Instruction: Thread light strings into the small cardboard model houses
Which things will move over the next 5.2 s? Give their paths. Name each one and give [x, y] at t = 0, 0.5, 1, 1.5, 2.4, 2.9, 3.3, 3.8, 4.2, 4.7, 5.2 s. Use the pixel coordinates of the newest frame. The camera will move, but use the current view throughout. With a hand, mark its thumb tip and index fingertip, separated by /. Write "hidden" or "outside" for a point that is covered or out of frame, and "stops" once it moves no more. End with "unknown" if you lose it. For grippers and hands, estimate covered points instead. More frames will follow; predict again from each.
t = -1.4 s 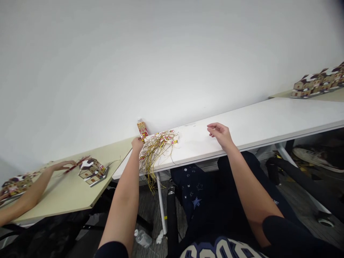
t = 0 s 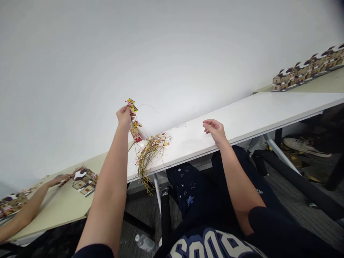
small bunch of tagged light strings: [132, 112] [112, 108] [102, 107] [142, 117] [153, 142] hidden hidden hidden hidden hidden hidden
left hand: [129, 105]/[131, 106] [106, 103]/[107, 102] [98, 101]/[95, 101] [140, 117]/[140, 116] [152, 140]/[151, 140] [157, 138]/[158, 136] [152, 135]/[151, 137] [144, 130]/[141, 136] unknown
right hand: [203, 123]/[203, 123] [204, 123]/[204, 123] [205, 123]/[206, 122] [206, 123]/[207, 121] [209, 123]/[210, 121] [208, 122]/[209, 122] [208, 122]/[209, 121] [208, 120]/[208, 120] [210, 119]/[211, 119] [213, 121]/[214, 120] [235, 104]/[234, 104]

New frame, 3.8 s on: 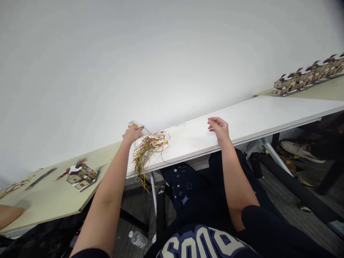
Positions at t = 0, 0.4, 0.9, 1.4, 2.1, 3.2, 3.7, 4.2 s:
right hand: [208, 120]/[209, 120] [211, 120]/[211, 119] [214, 122]/[214, 121] [236, 105]/[235, 106] [299, 91]/[295, 95] unknown

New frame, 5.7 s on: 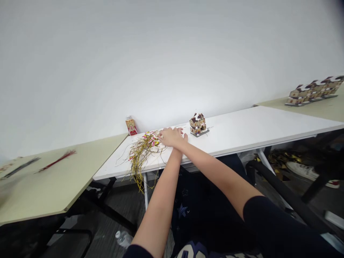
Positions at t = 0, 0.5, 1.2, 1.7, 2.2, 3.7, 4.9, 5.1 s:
single light string with yellow tag: hidden hidden [157, 135] [160, 105] [187, 127] [217, 129] [202, 143] [200, 143]
left hand: [185, 135]/[184, 129] [184, 134]/[185, 130] [186, 136]/[187, 131] [183, 132]/[179, 127] [187, 133]/[190, 129] [191, 134]/[192, 136] [192, 139]/[192, 136] [192, 139]/[192, 136]
right hand: [163, 138]/[162, 133] [158, 145]/[155, 144] [161, 132]/[162, 135] [167, 113]/[166, 117] [185, 131]/[185, 131] [226, 123]/[226, 123] [205, 129]/[207, 128] [202, 128]/[203, 127]

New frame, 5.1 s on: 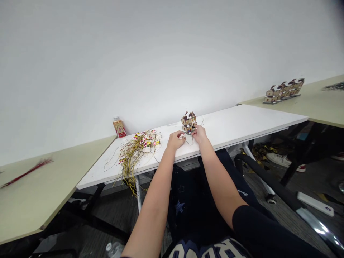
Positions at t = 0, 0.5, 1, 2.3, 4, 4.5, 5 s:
small cardboard model house: [189, 123] [188, 123] [186, 127] [183, 129] [184, 129] [183, 128] [182, 128]
single light string with yellow tag: [192, 140] [193, 139] [193, 134] [207, 127] [216, 130] [205, 119] [223, 114]
left hand: [184, 138]/[185, 134] [184, 138]/[184, 134] [181, 138]/[181, 134] [185, 135]/[176, 125] [192, 142]/[178, 123] [189, 137]/[175, 123] [184, 135]/[173, 124]
right hand: [193, 126]/[195, 125] [190, 122]/[194, 123] [188, 129]/[190, 128] [217, 113]/[212, 117] [232, 115]/[228, 115] [213, 103]/[210, 104] [220, 93]/[217, 96]

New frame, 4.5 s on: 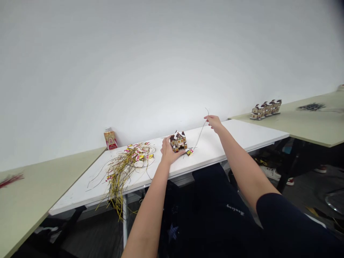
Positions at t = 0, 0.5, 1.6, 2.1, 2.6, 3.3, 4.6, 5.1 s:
single light string with yellow tag: [200, 133] [217, 129] [201, 141] [201, 141] [202, 142] stops
left hand: [184, 151]/[171, 136] [180, 149]/[169, 137] [178, 146]/[164, 138] [177, 145]/[163, 137] [178, 145]/[164, 138] [177, 145]/[163, 138] [179, 146]/[167, 138] [178, 145]/[166, 138]
right hand: [207, 118]/[205, 119] [214, 110]/[211, 112] [186, 143]/[184, 145] [186, 146]/[184, 147] [186, 146]/[183, 147] [184, 149]/[182, 150] [178, 156]/[180, 148] [180, 154]/[181, 148]

